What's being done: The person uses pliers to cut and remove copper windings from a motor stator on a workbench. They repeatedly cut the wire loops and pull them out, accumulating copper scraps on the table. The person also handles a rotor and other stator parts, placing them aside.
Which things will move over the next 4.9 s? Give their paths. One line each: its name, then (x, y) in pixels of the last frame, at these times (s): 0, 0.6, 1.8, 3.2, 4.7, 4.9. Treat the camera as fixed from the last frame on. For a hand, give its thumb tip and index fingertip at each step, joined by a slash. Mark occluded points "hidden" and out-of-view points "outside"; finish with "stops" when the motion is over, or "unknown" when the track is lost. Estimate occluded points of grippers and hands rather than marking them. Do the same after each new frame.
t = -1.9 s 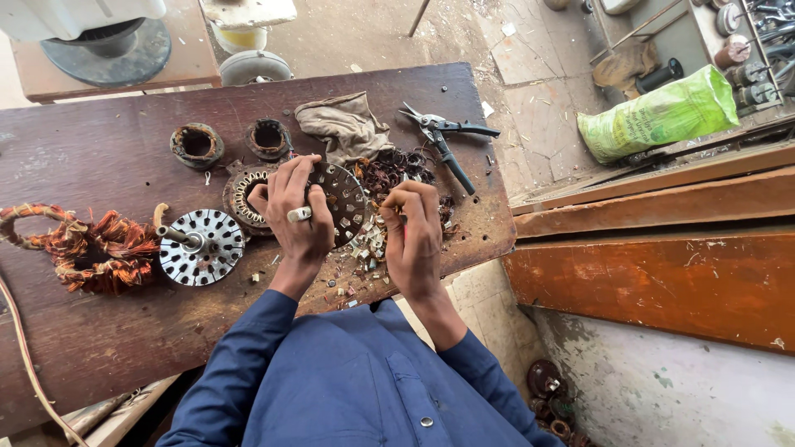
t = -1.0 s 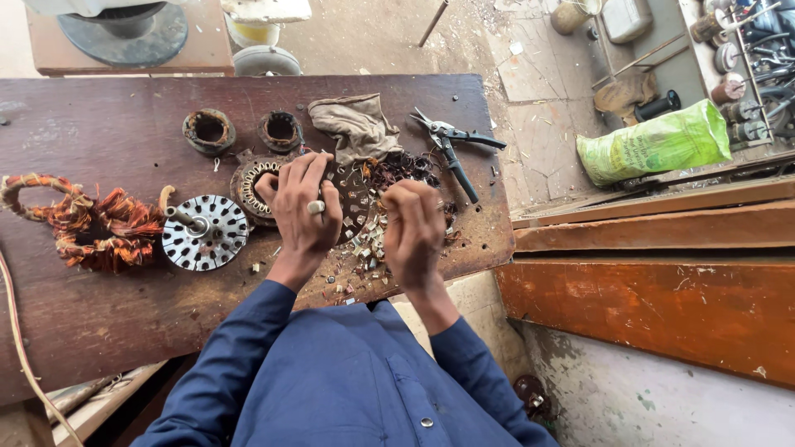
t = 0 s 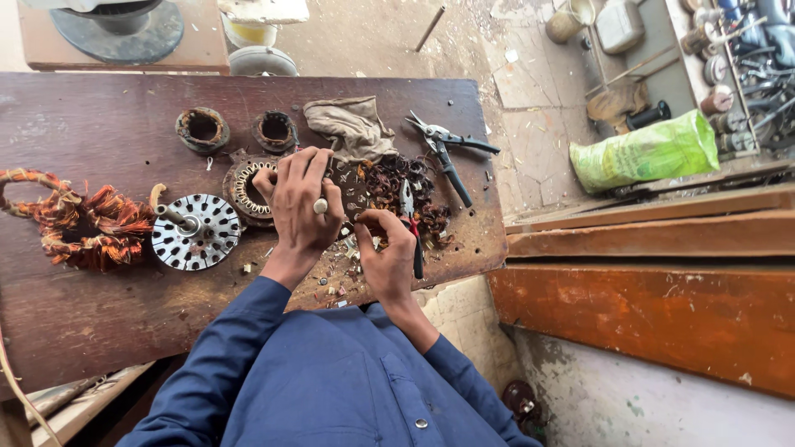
dark slotted stator disc with shaft: (332, 201) (329, 206) (336, 195) (347, 192) (334, 193) (331, 194)
left hand: (329, 182)/(328, 151) (331, 185)/(321, 152) (324, 180)/(325, 153) (350, 173)/(315, 160) (329, 175)/(305, 174) (318, 174)/(314, 178)
right hand: (358, 225)/(361, 216) (356, 222)/(362, 213) (350, 229)/(370, 195) (359, 223)/(362, 205) (360, 219)/(382, 196) (358, 222)/(376, 195)

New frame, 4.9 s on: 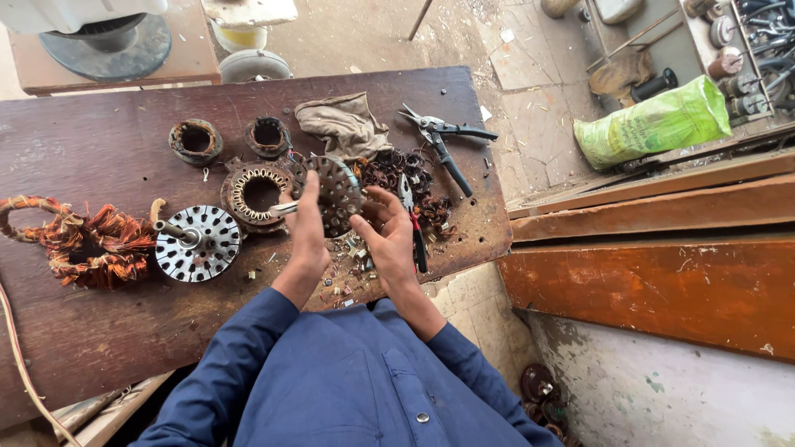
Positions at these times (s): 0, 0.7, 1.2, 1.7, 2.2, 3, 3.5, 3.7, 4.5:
dark slotted stator disc with shaft: (324, 196) (322, 195) (323, 198) (326, 205) (331, 210) (332, 210) (342, 214) (340, 214) (331, 211)
left hand: (310, 177)/(307, 181) (301, 175)/(313, 178) (312, 180)/(294, 181) (302, 177)/(329, 182) (307, 182)/(336, 193) (311, 186)/(338, 199) (320, 185)/(343, 209) (321, 186)/(346, 208) (308, 187)/(338, 199)
right hand: (353, 222)/(370, 193) (346, 221)/(353, 198) (346, 219)/(349, 206) (345, 227)/(347, 212) (349, 226)/(348, 212) (374, 212)/(382, 203) (357, 224)/(372, 203) (354, 224)/(372, 206) (362, 223)/(361, 206)

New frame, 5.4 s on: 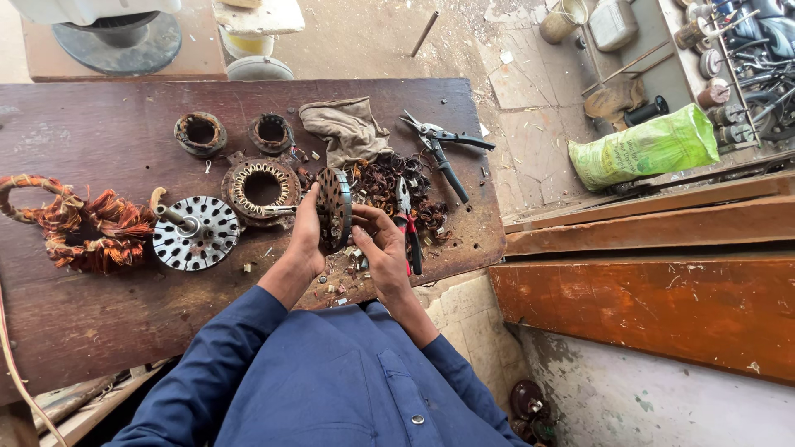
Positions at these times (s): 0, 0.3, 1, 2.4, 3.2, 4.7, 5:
left hand: (313, 185)/(345, 197) (309, 184)/(346, 199) (315, 185)/(347, 196) (330, 188)/(322, 194) (320, 186)/(350, 204) (310, 183)/(339, 203) (313, 186)/(327, 197)
right hand: (355, 228)/(353, 208) (352, 232)/(349, 215) (356, 227)/(359, 209) (349, 223)/(360, 209) (356, 227)/(373, 199) (349, 231)/(359, 214) (345, 234)/(356, 217)

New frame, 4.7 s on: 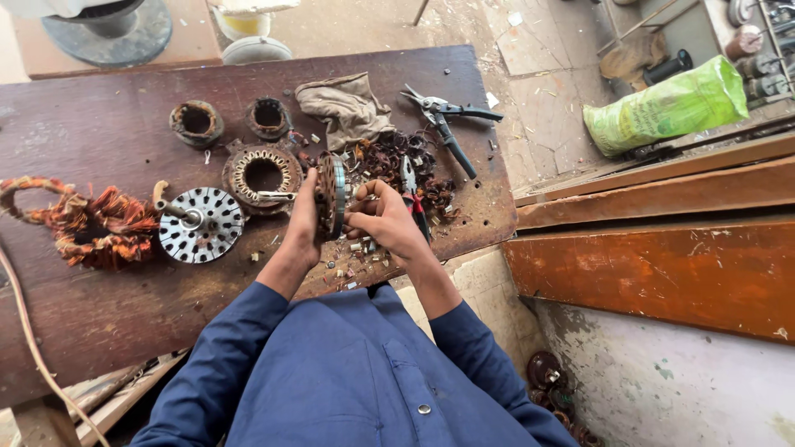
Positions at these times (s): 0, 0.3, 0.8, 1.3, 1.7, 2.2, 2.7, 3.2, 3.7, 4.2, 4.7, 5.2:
dark slotted stator disc with shaft: (332, 196) (335, 199) (329, 195) (326, 188) (326, 190) (324, 194) (323, 199) (319, 196) (322, 197) (326, 198) (330, 201) (312, 202)
left hand: (309, 171)/(340, 190) (312, 173)/(328, 184) (307, 168)/(338, 184) (300, 170)/(331, 176) (302, 174)/(333, 178) (302, 176)/(326, 182) (295, 179)/(329, 185) (290, 180)/(327, 184) (293, 181)/(327, 185) (299, 181)/(333, 187) (305, 182)/(341, 190) (303, 191)/(329, 197)
right hand: (351, 218)/(361, 200) (348, 221)/(358, 204) (364, 208)/(367, 200) (336, 225)/(352, 199) (337, 222)/(358, 193) (343, 217)/(355, 191) (348, 222)/(357, 202) (348, 214)/(350, 192) (332, 221)/(343, 205) (338, 217)/(346, 207) (336, 220)/(347, 211) (309, 239)/(324, 220)

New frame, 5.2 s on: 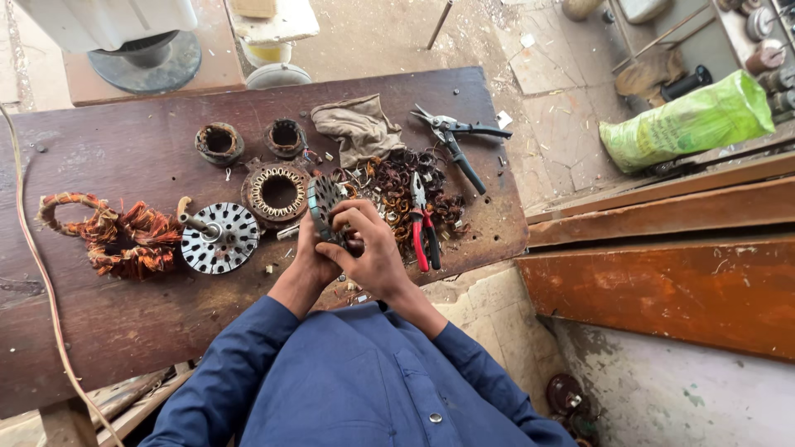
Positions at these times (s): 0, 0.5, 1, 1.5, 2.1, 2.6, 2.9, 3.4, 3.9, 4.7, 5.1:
dark slotted stator disc with shaft: (325, 212) (324, 210) (329, 202) (327, 197) (357, 204) (353, 209) (347, 210) stops
left hand: (318, 203)/(342, 209) (312, 202)/(342, 209) (307, 188)/(335, 193) (330, 187)/(301, 188) (325, 189)/(331, 198) (329, 197)/(335, 198) (326, 201)/(334, 198) (333, 206)/(337, 209) (331, 206)/(337, 207) (319, 198)/(322, 203) (316, 199)/(318, 204)
right hand: (321, 246)/(335, 229) (325, 245)/(343, 225) (339, 236)/(362, 224) (346, 230)/(363, 208) (393, 210)/(400, 190) (407, 199)/(404, 197) (390, 209)/(397, 188) (378, 216)/(388, 199) (381, 211)/(380, 203) (383, 216)/(383, 213) (373, 224)/(370, 230)

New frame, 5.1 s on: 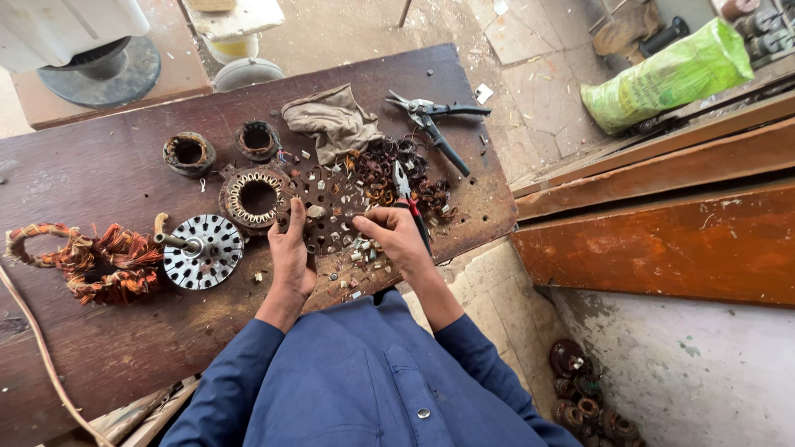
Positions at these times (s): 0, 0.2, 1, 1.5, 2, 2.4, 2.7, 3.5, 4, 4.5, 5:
dark slotted stator disc with shaft: (327, 211) (327, 211) (320, 210) (321, 214) (324, 207) (323, 208) (319, 209) (315, 200) (318, 205) (333, 210) (334, 216)
left hand: (296, 205)/(299, 209) (298, 203)/(305, 207) (291, 204)/(299, 207) (286, 205)/(303, 208) (296, 208)/(315, 204) (290, 201)/(303, 198) (285, 201)/(297, 198) (283, 202)/(295, 201) (287, 205)/(305, 202) (316, 205)/(314, 200) (297, 193)/(315, 190)
right hand: (358, 222)/(356, 228) (359, 220)/(355, 214) (355, 217)/(356, 200) (358, 218)/(362, 204) (360, 217)/(365, 201) (351, 213)/(343, 220) (339, 228)/(335, 231) (354, 231)/(350, 230) (361, 222)/(359, 219) (370, 205)/(355, 209) (358, 218)/(363, 197)

